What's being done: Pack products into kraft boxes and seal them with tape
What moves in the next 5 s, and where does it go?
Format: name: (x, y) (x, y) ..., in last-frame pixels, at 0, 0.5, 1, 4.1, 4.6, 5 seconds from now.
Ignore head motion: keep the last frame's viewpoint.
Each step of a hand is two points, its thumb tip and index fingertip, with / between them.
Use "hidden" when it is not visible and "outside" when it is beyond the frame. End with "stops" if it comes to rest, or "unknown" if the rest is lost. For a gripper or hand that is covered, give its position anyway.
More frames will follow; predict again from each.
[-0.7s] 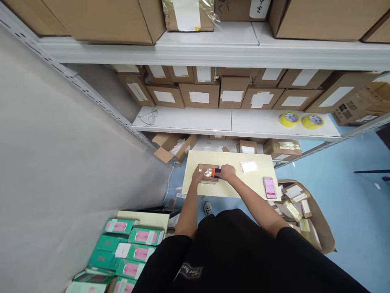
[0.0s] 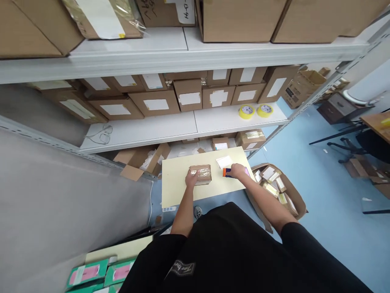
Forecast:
small kraft box: (200, 174) (200, 174) (199, 175) (206, 165) stops
white shipping label: (224, 161) (224, 161) (224, 161) hidden (209, 154) (209, 151)
right hand: (226, 174)/(231, 170) (220, 176)/(224, 175) (209, 174)/(211, 170) unknown

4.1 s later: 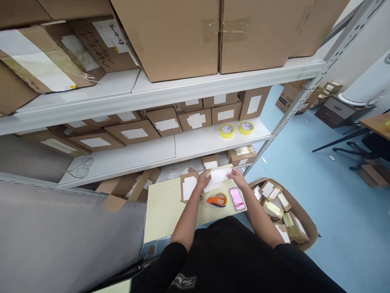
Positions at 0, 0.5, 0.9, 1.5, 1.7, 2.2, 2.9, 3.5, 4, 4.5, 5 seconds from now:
white shipping label: hidden (185, 183) (180, 183) (183, 187) (188, 191) (192, 194) (171, 196) (88, 216) (66, 243) (146, 201) (175, 196)
label backing paper: hidden hidden hidden hidden hidden hidden (179, 185) (143, 195) hidden hidden hidden

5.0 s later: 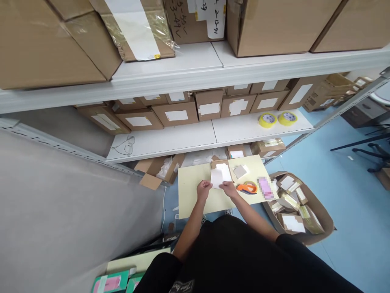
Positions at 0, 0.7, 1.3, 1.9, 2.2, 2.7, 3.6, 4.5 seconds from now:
small kraft box: (222, 172) (222, 172) (222, 172) (222, 172) (220, 172) (213, 173) (214, 168) (332, 194)
left hand: (214, 183)/(210, 183) (213, 174)/(212, 174) (213, 174)/(212, 174) (215, 174)/(210, 172) (220, 174)/(218, 166) (211, 176)/(206, 168) (211, 178)/(208, 169) (326, 202)/(314, 188)
right hand: (219, 185)/(222, 187) (222, 173)/(223, 172) (221, 173)/(222, 172) (221, 173)/(224, 171) (226, 172)/(226, 172) (220, 181)/(219, 175) (221, 177)/(221, 172) (344, 209)/(341, 202)

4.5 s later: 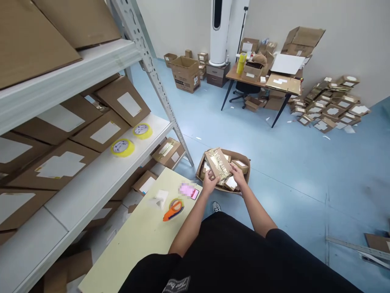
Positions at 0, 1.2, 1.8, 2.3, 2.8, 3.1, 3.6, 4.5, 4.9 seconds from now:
orange and blue tape dispenser: (174, 210) (174, 210) (174, 210) (179, 208) (181, 211) (170, 214) (137, 249) (111, 271) (116, 225)
left hand: (218, 175)/(209, 168) (126, 225)/(121, 219) (117, 270)/(112, 263) (165, 253)/(163, 247) (171, 254)/(171, 249) (162, 253)/(163, 247) outside/(102, 275) outside outside
right hand: (229, 168)/(227, 162) (150, 206)/(149, 198) (147, 231)/(140, 222) (186, 219)/(179, 212) (183, 216)/(181, 212) (174, 222)/(173, 213) (139, 266)/(139, 249) (110, 289)/(115, 267) (117, 237)/(120, 221)

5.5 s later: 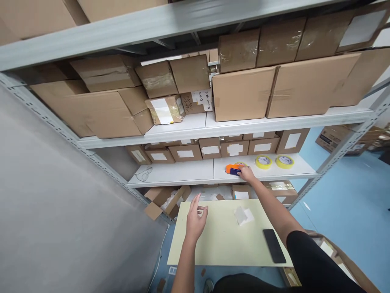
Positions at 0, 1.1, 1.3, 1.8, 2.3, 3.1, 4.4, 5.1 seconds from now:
left hand: (205, 206)/(202, 194) (223, 214)/(224, 207) (232, 221)/(231, 214) (242, 224)/(239, 215) (241, 227)/(239, 217) (209, 249)/(206, 235) outside outside
right hand: (239, 172)/(237, 169) (279, 230)/(283, 223) (281, 238)/(285, 232) (276, 240)/(280, 233) (275, 246)/(281, 233) (237, 222)/(237, 209) outside outside

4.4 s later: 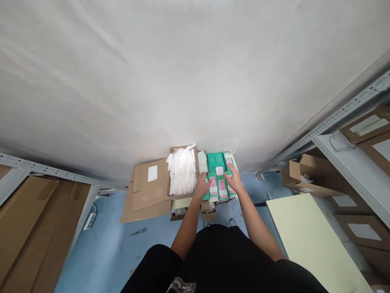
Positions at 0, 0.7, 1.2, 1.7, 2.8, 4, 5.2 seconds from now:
pale green product box: (202, 161) (206, 161) (206, 162) (211, 157) (332, 224) (321, 234) (334, 231)
left hand: (210, 178)/(208, 171) (211, 170)/(209, 167) (208, 170)/(204, 165) (212, 168)/(208, 159) (318, 235)/(320, 222) (316, 238)/(315, 234) unknown
right hand: (225, 173)/(225, 164) (213, 167)/(212, 162) (208, 166)/(206, 161) (214, 164)/(213, 155) (326, 237)/(331, 225) (315, 241)/(314, 238) (337, 231)/(334, 228)

